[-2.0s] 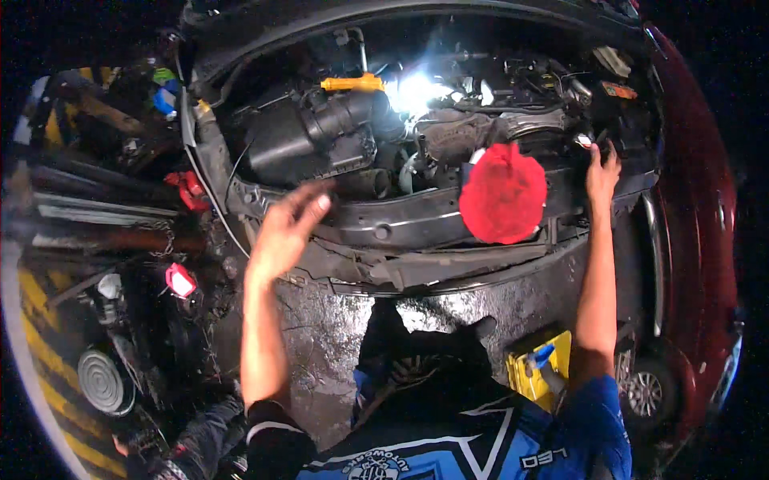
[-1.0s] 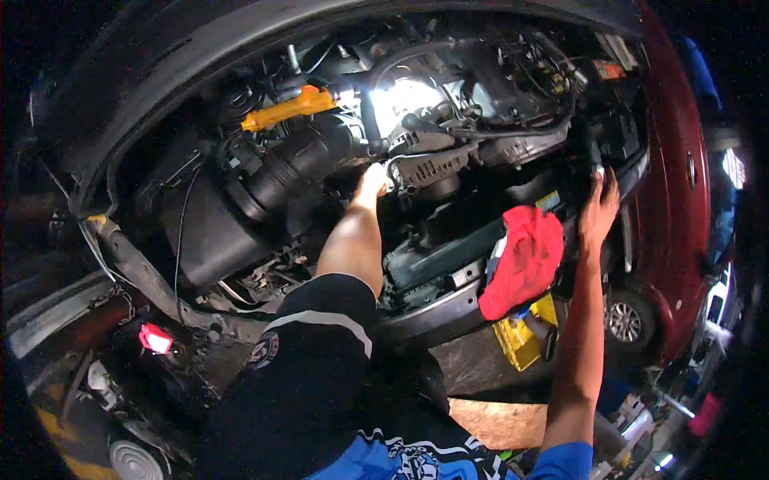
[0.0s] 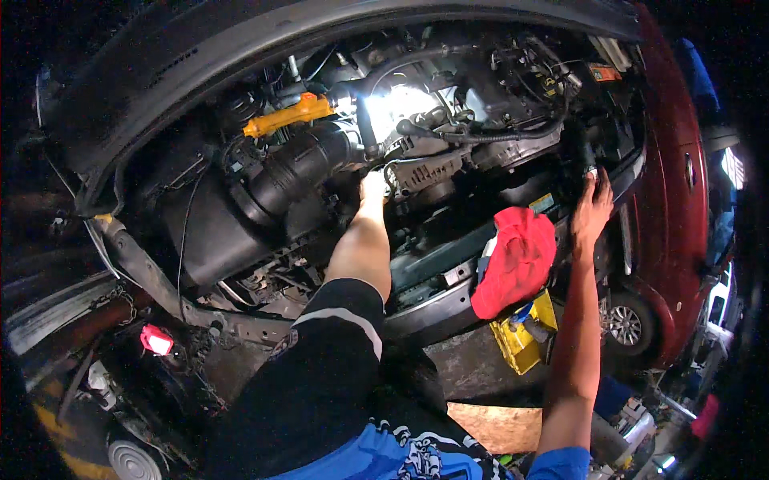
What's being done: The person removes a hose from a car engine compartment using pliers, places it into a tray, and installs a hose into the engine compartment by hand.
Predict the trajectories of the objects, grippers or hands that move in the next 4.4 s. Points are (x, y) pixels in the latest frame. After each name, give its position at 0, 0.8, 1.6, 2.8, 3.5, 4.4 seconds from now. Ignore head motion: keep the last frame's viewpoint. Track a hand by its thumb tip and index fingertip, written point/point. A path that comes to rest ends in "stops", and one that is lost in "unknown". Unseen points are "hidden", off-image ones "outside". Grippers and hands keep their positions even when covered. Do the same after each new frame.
left hand: (384, 180)/(380, 181) (383, 178)/(379, 182) (369, 200)/(362, 197) (361, 192)/(355, 191) (365, 190)/(359, 185) (370, 184)/(360, 181)

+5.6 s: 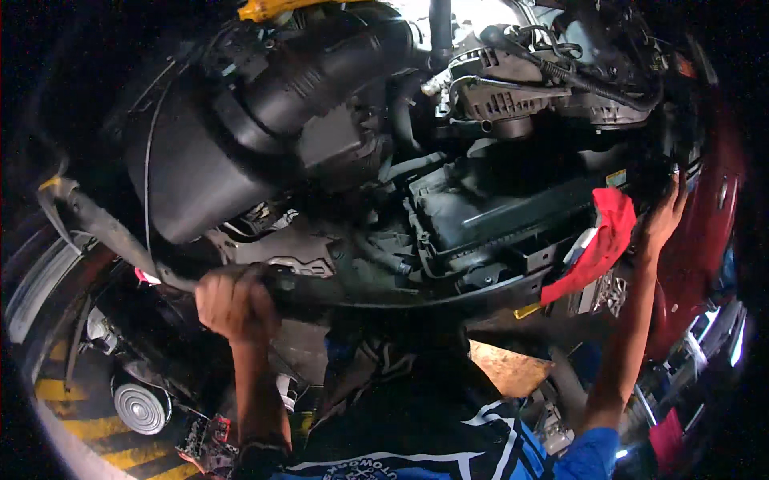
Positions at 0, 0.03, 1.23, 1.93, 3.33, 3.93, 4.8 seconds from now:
work light with yellow handle and metal shade: (315, 2) (315, 2) (315, 2) outside (323, 115) (308, 135) (342, 149)
left hand: (257, 282)/(251, 266) (256, 283)/(252, 268) (205, 46)/(171, 31) outside (240, 143)/(181, 85) (208, 146)/(172, 105) (257, 187)/(202, 102)

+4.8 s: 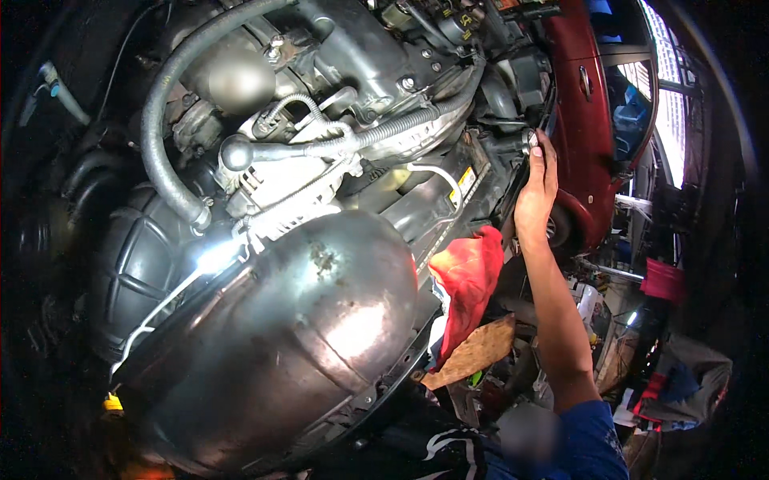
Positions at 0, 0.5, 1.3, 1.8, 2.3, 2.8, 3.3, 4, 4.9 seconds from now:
work light with yellow handle and metal shade: (180, 396) (200, 398) (159, 372) (411, 436) (479, 272) (440, 236) (413, 262) (424, 232) (428, 151)
left hand: (161, 465)/(87, 429) (166, 460)/(98, 431) (113, 422)/(74, 409) (332, 479)/outside (386, 365)/(376, 366) (404, 310)/(409, 318) (381, 334)/(391, 347) (418, 288)/(414, 302) (398, 305)/(379, 328)
right hand: (540, 149)/(539, 134) (539, 144)/(536, 127) (536, 144)/(536, 128) (555, 166)/(553, 142) (552, 124)/(556, 109) (533, 125)/(525, 107) (527, 97)/(513, 87) (493, 135)/(472, 136) (490, 128)/(476, 136)

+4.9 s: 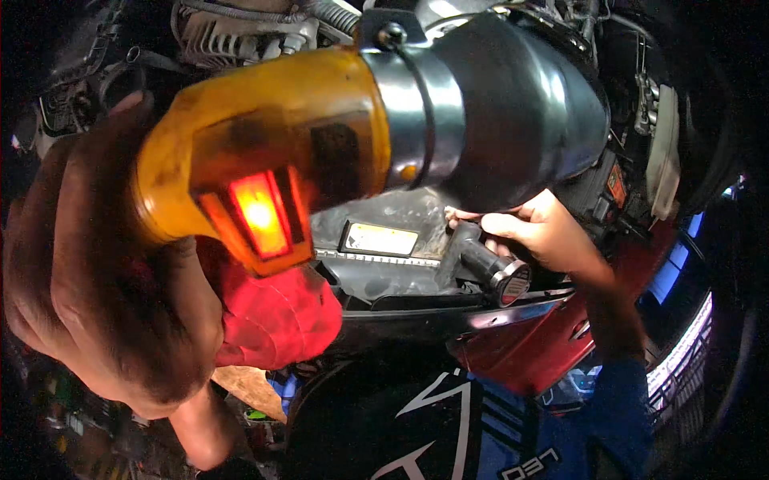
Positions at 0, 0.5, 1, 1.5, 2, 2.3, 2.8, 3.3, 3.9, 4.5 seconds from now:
work light with yellow handle and metal shade: (390, 120) (384, 145) (264, 185) (207, 197) (185, 209) (184, 212) (181, 190) (145, 195) (66, 255) (291, 336)
left hand: (138, 208)/(73, 166) (131, 224)/(65, 174) (162, 212)/(86, 168) (153, 236)/(54, 186) (115, 221)/(56, 193) (105, 226)/(44, 206) (123, 215)/(57, 177) (98, 198)/(49, 170) unknown
right hand: (489, 226)/(466, 221) (502, 227)/(480, 224) (509, 220)/(493, 216) (496, 231)/(481, 214) (486, 234)/(469, 209) (484, 234)/(465, 194) (475, 227)/(457, 208) (544, 233)/(529, 215) (546, 245)/(553, 242) (540, 262)/(547, 253)

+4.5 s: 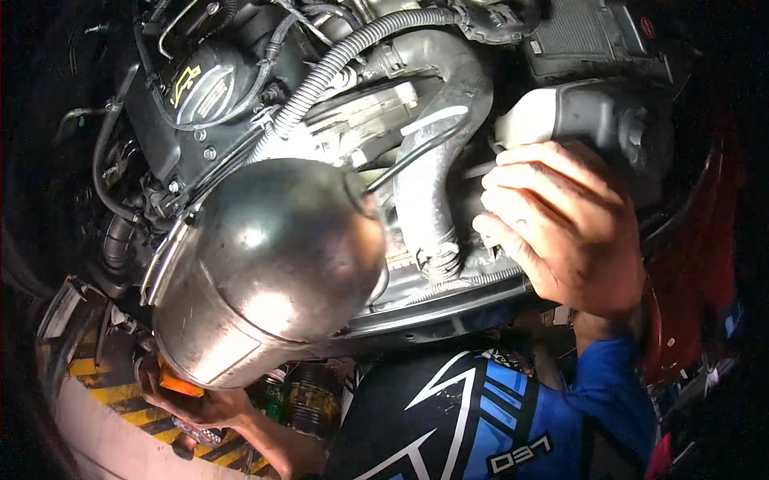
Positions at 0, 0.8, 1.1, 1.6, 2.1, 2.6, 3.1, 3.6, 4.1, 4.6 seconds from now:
work light with yellow handle and metal shade: (202, 358) (202, 347) (183, 355) (128, 321) (148, 270) (150, 265) (150, 269) (146, 265) stops
left hand: (184, 359)/(146, 364) (191, 351)/(156, 355) (180, 359)/(150, 365) (153, 336)/(135, 343) (170, 299)/(151, 299) (175, 295)/(158, 288) (174, 296)/(156, 289) (172, 292)/(150, 286) (187, 348)/(169, 332) (219, 335)/(205, 316)
right hand: (496, 226)/(506, 205) (493, 280)/(530, 264) (496, 283)/(528, 263) (504, 262)/(529, 247) (494, 251)/(525, 246) (528, 201)/(531, 167) (622, 161)/(624, 137) (606, 132)/(618, 104) (598, 126)/(610, 97) (607, 129)/(615, 108)

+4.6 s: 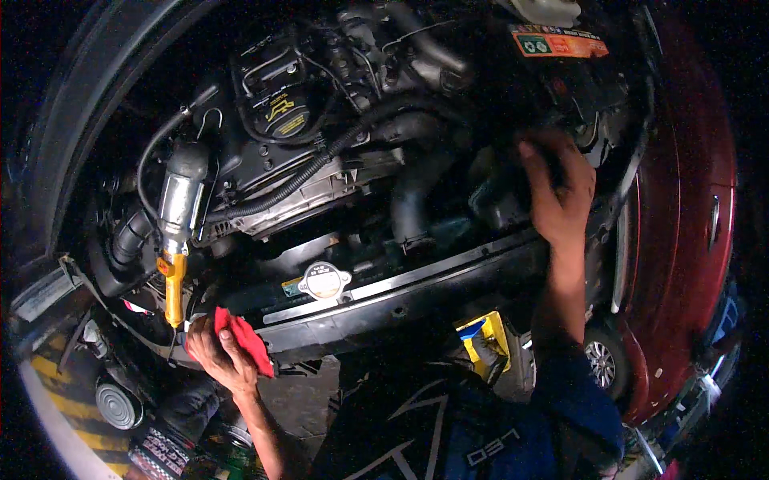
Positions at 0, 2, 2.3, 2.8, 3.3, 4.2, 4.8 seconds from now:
left hand: (224, 331)/(211, 316) (225, 321)/(216, 314) (230, 320)/(217, 311) (233, 322)/(217, 311) (234, 322)/(219, 311) (236, 322)/(221, 312) (221, 328)/(213, 317)
right hand: (524, 149)/(528, 137) (442, 226)/(455, 208) (404, 238)/(456, 222) (418, 230)/(460, 214) (444, 132)/(455, 129) (436, 118)/(428, 118) (482, 237)/(491, 220)

